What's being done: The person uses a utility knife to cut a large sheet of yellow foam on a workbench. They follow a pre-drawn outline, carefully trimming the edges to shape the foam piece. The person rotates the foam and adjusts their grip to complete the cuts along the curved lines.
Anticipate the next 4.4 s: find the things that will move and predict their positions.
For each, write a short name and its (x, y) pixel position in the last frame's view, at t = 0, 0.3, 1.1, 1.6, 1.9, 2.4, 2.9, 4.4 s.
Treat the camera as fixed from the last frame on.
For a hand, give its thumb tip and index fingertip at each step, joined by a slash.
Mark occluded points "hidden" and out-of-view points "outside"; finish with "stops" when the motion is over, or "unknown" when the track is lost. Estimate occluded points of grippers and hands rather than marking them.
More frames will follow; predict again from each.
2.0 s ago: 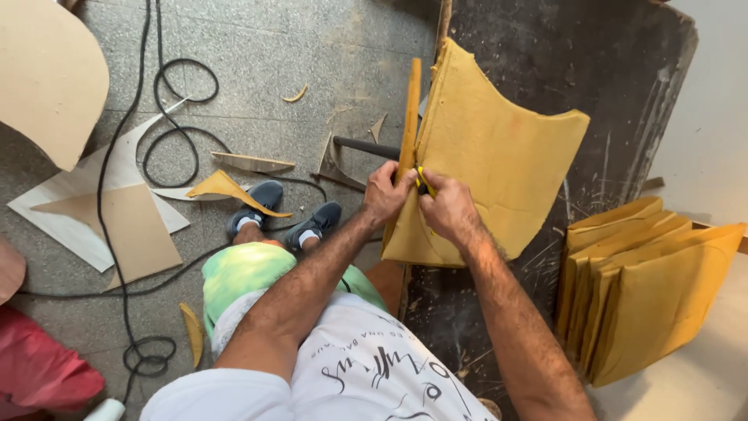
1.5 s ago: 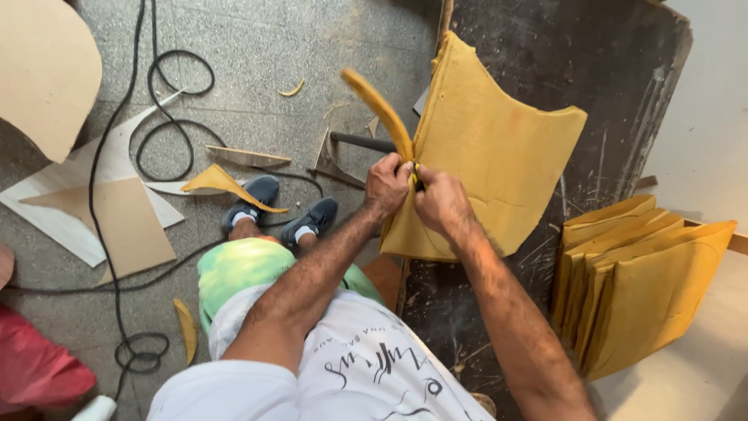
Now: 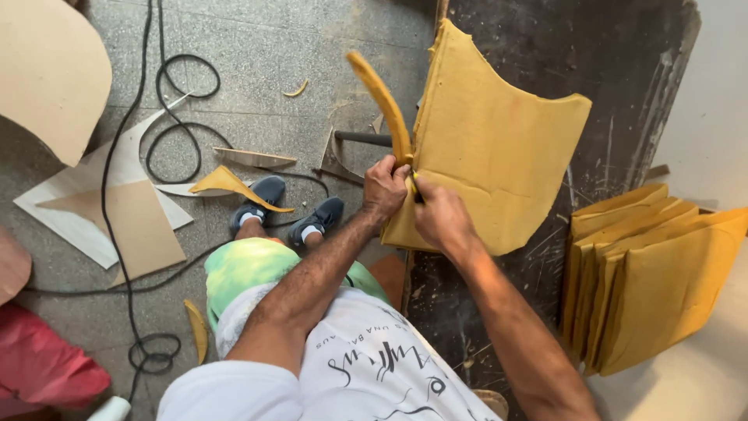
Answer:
large yellow foam sheet: (485, 147) (486, 148) (488, 149) (508, 145) (513, 153) (515, 150) (506, 147) (500, 138)
yellow and black utility knife: (416, 186) (413, 192) (450, 182) (483, 207) (476, 198) (472, 198) (447, 183) (428, 184)
left hand: (405, 167)/(396, 174) (403, 167)/(394, 173) (422, 202)/(403, 178) (439, 165)/(432, 145) (438, 166)/(430, 146) (451, 158)/(424, 137) (420, 139)/(412, 149) (416, 145)/(407, 152)
right hand: (416, 203)/(409, 179) (413, 207)/(406, 184) (453, 220)/(449, 181) (473, 218)/(492, 201) (471, 213)/(487, 190) (463, 213)/(481, 191) (446, 204)/(460, 170) (431, 200)/(423, 173)

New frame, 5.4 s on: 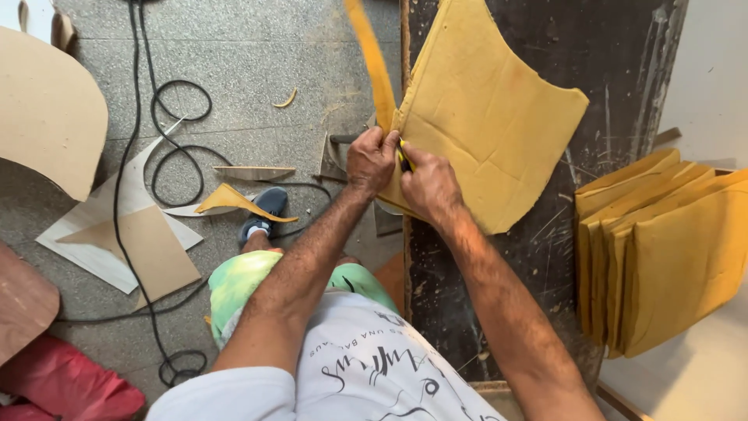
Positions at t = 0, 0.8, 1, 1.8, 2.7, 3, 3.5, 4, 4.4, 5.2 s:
yellow and black utility knife: (403, 157) (410, 187) (409, 189) (407, 195) (404, 194) (424, 240) (452, 191) (401, 172) (395, 174) (408, 194)
left hand: (397, 133)/(383, 150) (393, 134)/(381, 152) (391, 134)/(379, 151) (388, 133)/(376, 150) (364, 146)/(362, 164) (371, 131)/(365, 150) (400, 117)/(367, 125) (378, 123)/(366, 129) (381, 124)/(367, 130) (385, 139)/(416, 125)
right hand: (407, 176)/(402, 147) (416, 210)/(405, 178) (417, 212)/(406, 182) (416, 224)/(405, 195) (414, 223)/(404, 193) (432, 265)/(425, 231) (445, 208)/(459, 180) (408, 197)/(399, 164) (404, 201)/(394, 172) (418, 223)/(409, 193)

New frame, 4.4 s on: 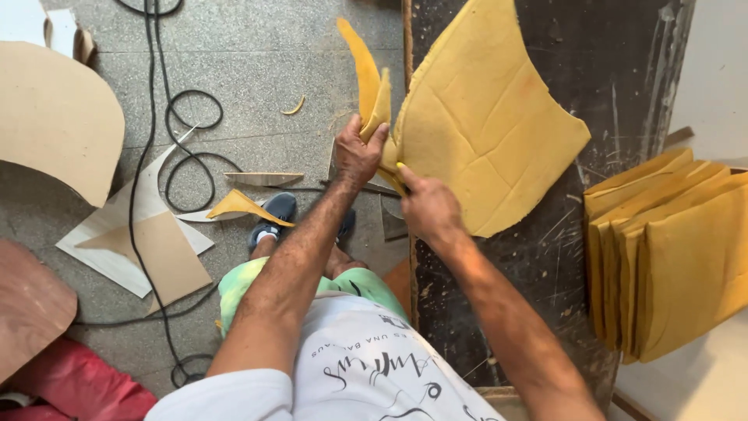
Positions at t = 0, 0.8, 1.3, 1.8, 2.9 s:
large yellow foam sheet: (484, 123) (489, 127) (494, 134) (493, 141) (487, 139)
yellow and black utility knife: (402, 173) (415, 193) (431, 249) (399, 179) (408, 202)
left hand: (388, 124)/(375, 130) (392, 139)/(423, 125) (410, 143)/(421, 126) (389, 153)/(424, 122) (390, 144)/(416, 123)
right hand: (412, 200)/(402, 171) (426, 222)/(417, 192) (440, 277)/(431, 247) (405, 213)/(399, 175) (412, 239)/(407, 204)

